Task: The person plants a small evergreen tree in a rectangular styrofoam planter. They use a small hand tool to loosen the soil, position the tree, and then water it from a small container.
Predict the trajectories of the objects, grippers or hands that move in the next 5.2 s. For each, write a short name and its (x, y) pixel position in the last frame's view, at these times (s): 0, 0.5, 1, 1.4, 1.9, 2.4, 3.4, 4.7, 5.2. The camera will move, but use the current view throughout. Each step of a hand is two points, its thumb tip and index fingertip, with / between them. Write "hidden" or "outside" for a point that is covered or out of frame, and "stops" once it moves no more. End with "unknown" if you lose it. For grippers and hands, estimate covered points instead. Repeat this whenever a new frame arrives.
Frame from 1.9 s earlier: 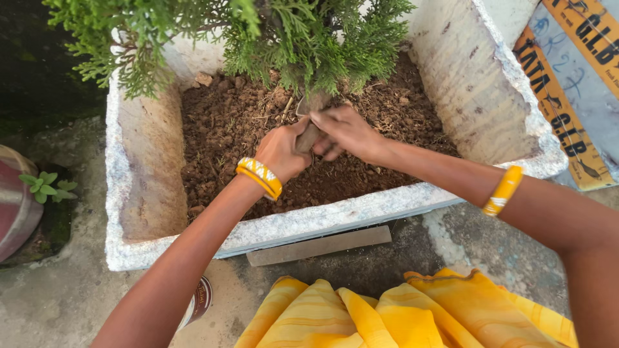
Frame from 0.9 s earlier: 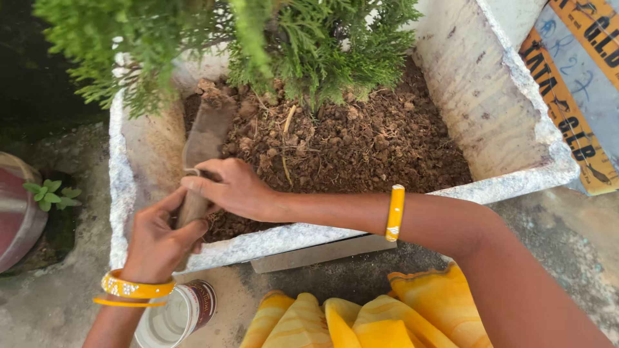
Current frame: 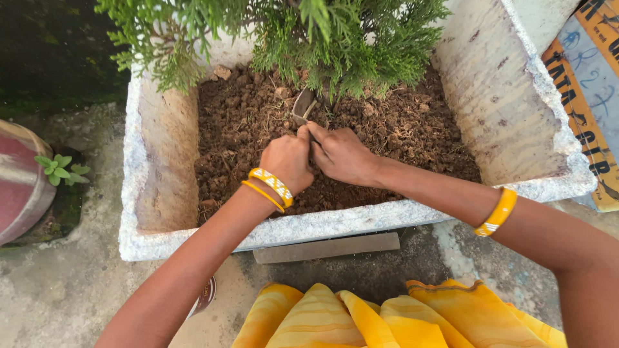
hand trowel with wooden handle: (302, 116) (293, 139) (318, 157) (400, 151) (490, 111) (478, 115) (481, 44) (447, 54) (456, 42)
left hand: (301, 163)/(299, 133) (292, 191)/(291, 156) (301, 212)/(308, 165) (418, 176)/(393, 105) (381, 178)/(385, 163) (374, 177)/(370, 170) (371, 186)/(378, 172) (370, 193)/(371, 184) (366, 199)/(368, 189)
right hand: (314, 147)/(308, 132) (314, 184)/(300, 148) (328, 201)/(314, 162) (401, 175)/(399, 156) (512, 90)/(511, 93) (475, 110)/(474, 98) (477, 39)/(474, 36) (425, 50)/(426, 45) (440, 41)/(445, 34)

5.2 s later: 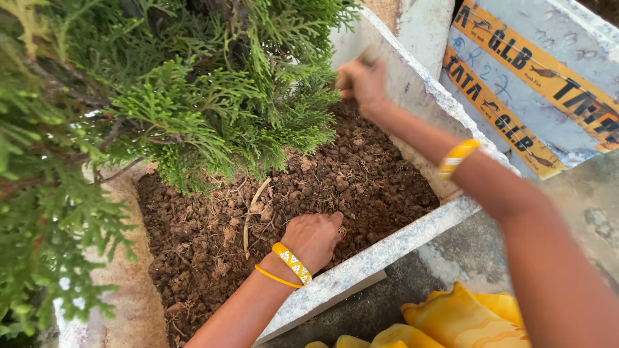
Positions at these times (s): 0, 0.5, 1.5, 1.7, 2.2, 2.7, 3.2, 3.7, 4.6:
hand trowel with wooden handle: (360, 68) (360, 64) (355, 66) (342, 73) (356, 72) (353, 72) (354, 69) (356, 84) (353, 102)
left hand: (331, 239)/(329, 229) (328, 235)/(329, 226) (324, 215)/(321, 175) (322, 213)/(311, 168) (323, 215)/(317, 165) (325, 223)/(322, 177) (321, 220)/(319, 177) stops
right hand: (346, 71)/(348, 63) (351, 66)/(348, 65) (342, 72)/(342, 72) (328, 82)/(332, 76) (338, 76)/(342, 78) (346, 70)/(343, 74) (345, 66)/(342, 70) (347, 70)/(345, 75) (341, 107)/(344, 103)

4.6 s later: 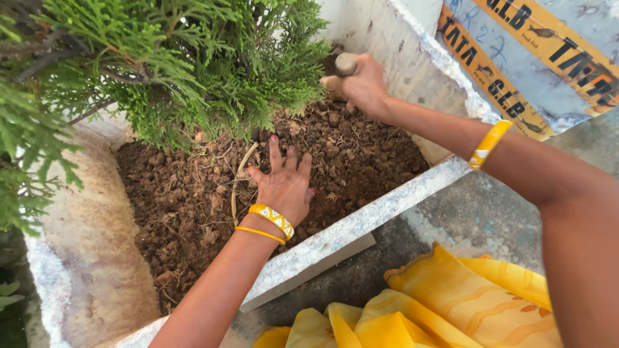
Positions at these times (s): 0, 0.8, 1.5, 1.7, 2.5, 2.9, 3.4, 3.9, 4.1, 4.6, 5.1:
hand trowel with wooden handle: (340, 72) (346, 75) (366, 65) (360, 90) (350, 87) (361, 101) (347, 129) (355, 148) (325, 118) (319, 149) (302, 142)
left hand: (309, 194)/(305, 155) (305, 196)/(304, 157) (301, 200)/(300, 160) (303, 197)/(302, 157) (293, 199)/(291, 159) (297, 195)/(294, 156) (300, 193)/(296, 156) (300, 189)/(295, 160) (296, 189)/(291, 160) (288, 174)/(287, 162) (269, 149)/(266, 110)
right hand: (329, 78)/(331, 74) (350, 37)/(348, 41) (346, 61)/(349, 66) (335, 89)/(341, 87) (353, 78)/(352, 71) (337, 96)/(339, 93) (344, 144)/(347, 137) (355, 163)/(354, 158) (323, 126)/(320, 115) (307, 152)/(304, 145) (289, 144)/(288, 136)

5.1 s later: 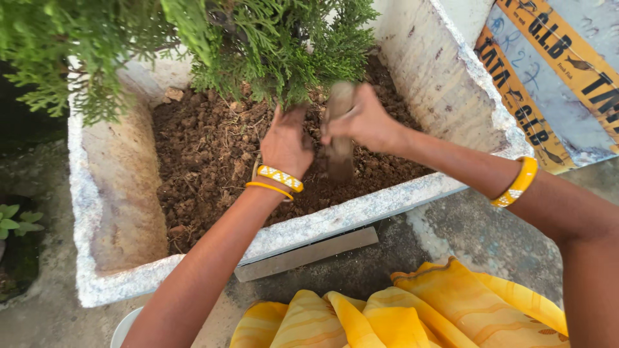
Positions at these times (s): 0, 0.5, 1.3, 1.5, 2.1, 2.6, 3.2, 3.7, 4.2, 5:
hand trowel with wooden handle: (339, 130) (322, 156) (315, 120) (291, 173) (293, 165) (325, 155) (354, 107) (323, 138) (316, 127) (322, 186)
left hand: (303, 133)/(309, 96) (251, 109)/(261, 104) (258, 115)/(233, 95) (255, 112)/(250, 98) (241, 109)/(252, 99) (262, 119)/(264, 107) (279, 131)/(285, 119) (253, 115)/(247, 98) (253, 119)/(237, 98) (268, 125)/(269, 104)
right hand: (327, 129)/(327, 122) (311, 153)/(307, 150) (303, 138)/(308, 131) (272, 192)/(277, 182) (270, 165)/(277, 158) (305, 154)/(307, 152) (340, 114)/(343, 104) (310, 137)/(317, 130) (305, 127)/(313, 122) (328, 220)/(319, 179)

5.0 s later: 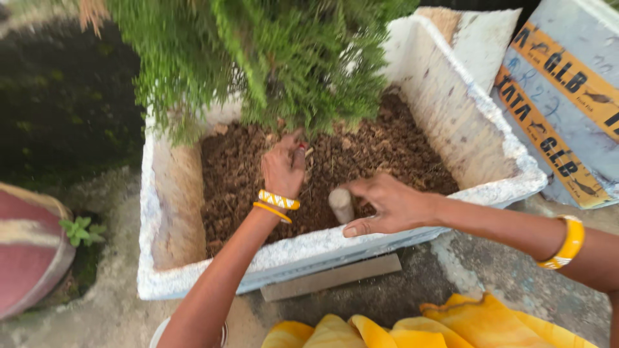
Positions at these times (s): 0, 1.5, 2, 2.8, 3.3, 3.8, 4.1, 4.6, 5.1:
left hand: (298, 151)/(300, 133) (250, 56)/(219, 7) (267, 58)/(244, 19) (258, 64)/(252, 37) (254, 60)/(251, 34) (254, 67)/(250, 40) (256, 69)/(253, 39) (254, 77)/(265, 63) (254, 76)/(262, 63)
right hand: (350, 235)/(342, 199) (303, 61)/(300, 18) (347, 84)/(319, 69) (320, 53)/(312, 31) (315, 100)/(321, 113) (315, 66)/(303, 79) (318, 74)/(312, 63) (348, 118)/(322, 102) (345, 118)/(328, 119)

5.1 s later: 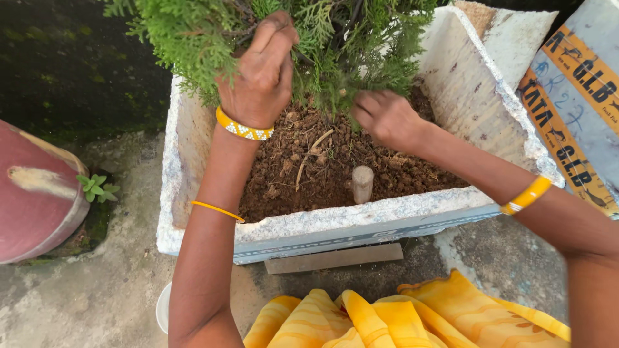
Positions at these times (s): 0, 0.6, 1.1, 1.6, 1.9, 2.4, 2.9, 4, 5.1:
left hand: (284, 48)/(295, 34) (285, 53)/(299, 38) (234, 48)/(252, 39) (244, 45)/(217, 24) (226, 15)/(223, 13) outside outside (210, 9)/outside outside
right hand: (369, 106)/(351, 104) (328, 93)/(331, 80) (308, 87)/(306, 83) (343, 46)/(334, 40) (346, 41)/(330, 35) (250, 61)/(242, 46) outside outside (238, 7)/(239, 15)

